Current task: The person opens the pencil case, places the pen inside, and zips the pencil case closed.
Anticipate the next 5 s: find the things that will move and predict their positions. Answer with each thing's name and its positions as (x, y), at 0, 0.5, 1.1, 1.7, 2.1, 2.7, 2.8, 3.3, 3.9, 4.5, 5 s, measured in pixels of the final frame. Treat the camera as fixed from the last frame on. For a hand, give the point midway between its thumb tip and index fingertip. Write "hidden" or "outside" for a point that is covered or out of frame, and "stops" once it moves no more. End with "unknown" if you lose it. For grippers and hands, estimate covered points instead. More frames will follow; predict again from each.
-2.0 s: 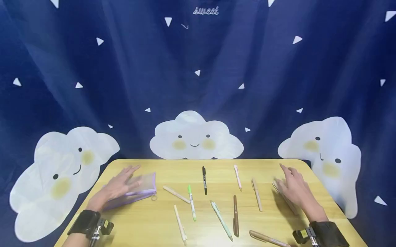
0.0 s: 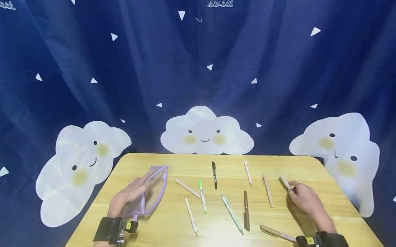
purple mesh pencil case: (148, 192) (151, 192) (153, 191) (155, 191) (155, 190) (158, 190) stops
cream white pen: (290, 188) (281, 180) (261, 179) (245, 175) (222, 174) (192, 178) (188, 179) (171, 181) (165, 186) hidden hidden
right hand: (291, 187) (280, 180) (261, 179) (245, 174) (221, 174) (191, 177) (186, 178) (171, 182) (166, 184) (181, 180) (204, 189)

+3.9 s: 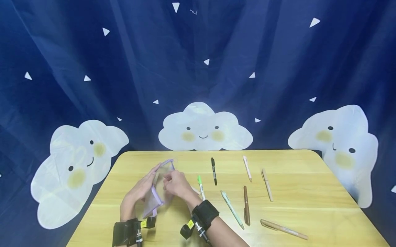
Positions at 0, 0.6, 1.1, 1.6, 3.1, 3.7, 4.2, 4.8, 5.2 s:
tan pen with gold cap: (283, 229) (283, 229) (283, 229) (283, 229) (283, 229) (260, 218) (276, 215) (276, 193) (260, 186)
right hand: (165, 182) (181, 178) (203, 186) (229, 184) (277, 223) (271, 222) (275, 215) (273, 201) (259, 191)

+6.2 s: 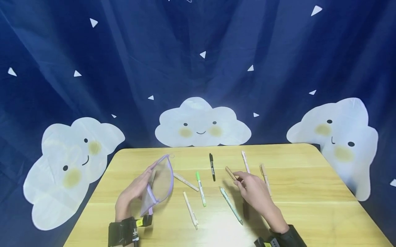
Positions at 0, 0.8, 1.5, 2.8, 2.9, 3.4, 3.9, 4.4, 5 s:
tan pen with gold cap: (236, 180) (194, 171) (167, 179) hidden hidden hidden hidden hidden hidden
right hand: (234, 179) (192, 171) (164, 179) (204, 171) (210, 171) (233, 165) (264, 163) (267, 174) (267, 175)

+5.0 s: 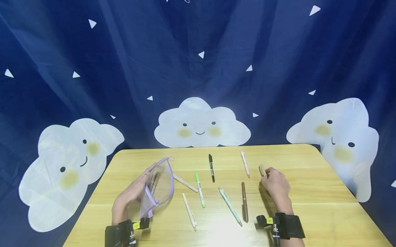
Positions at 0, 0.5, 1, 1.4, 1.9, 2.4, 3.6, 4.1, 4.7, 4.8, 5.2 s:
beige pen: (264, 174) (261, 167) (253, 168) (248, 166) (233, 167) (208, 172) (158, 187) hidden hidden hidden hidden
right hand: (266, 176) (261, 165) (254, 169) (250, 170) (233, 169) (209, 174) (162, 182) (176, 178) (215, 164) (222, 161) (242, 156)

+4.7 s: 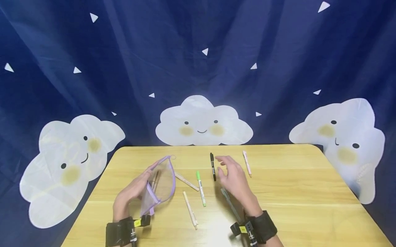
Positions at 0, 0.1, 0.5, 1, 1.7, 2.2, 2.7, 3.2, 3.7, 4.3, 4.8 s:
pale pink pen: (247, 163) (247, 163) (247, 163) (248, 161) (249, 162) (245, 161) (244, 162) (231, 165) (204, 170) (165, 178) (157, 183)
right hand: (217, 164) (224, 161) (244, 155) (250, 162) (251, 168) (248, 167) (247, 169) (233, 172) (206, 175) (169, 180) (160, 180)

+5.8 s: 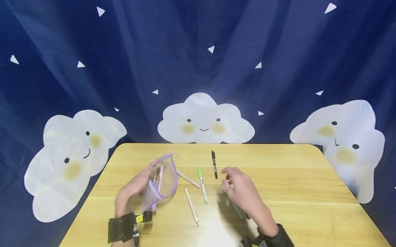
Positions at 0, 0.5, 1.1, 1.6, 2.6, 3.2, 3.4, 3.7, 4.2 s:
dark brown pen: (247, 214) (247, 214) (245, 194) (247, 189) (253, 176) (235, 175) (227, 174) (214, 175) (180, 178)
right hand: (222, 179) (248, 181) (247, 191) (250, 190) (254, 172) (237, 173) (226, 173) (209, 176) (177, 179)

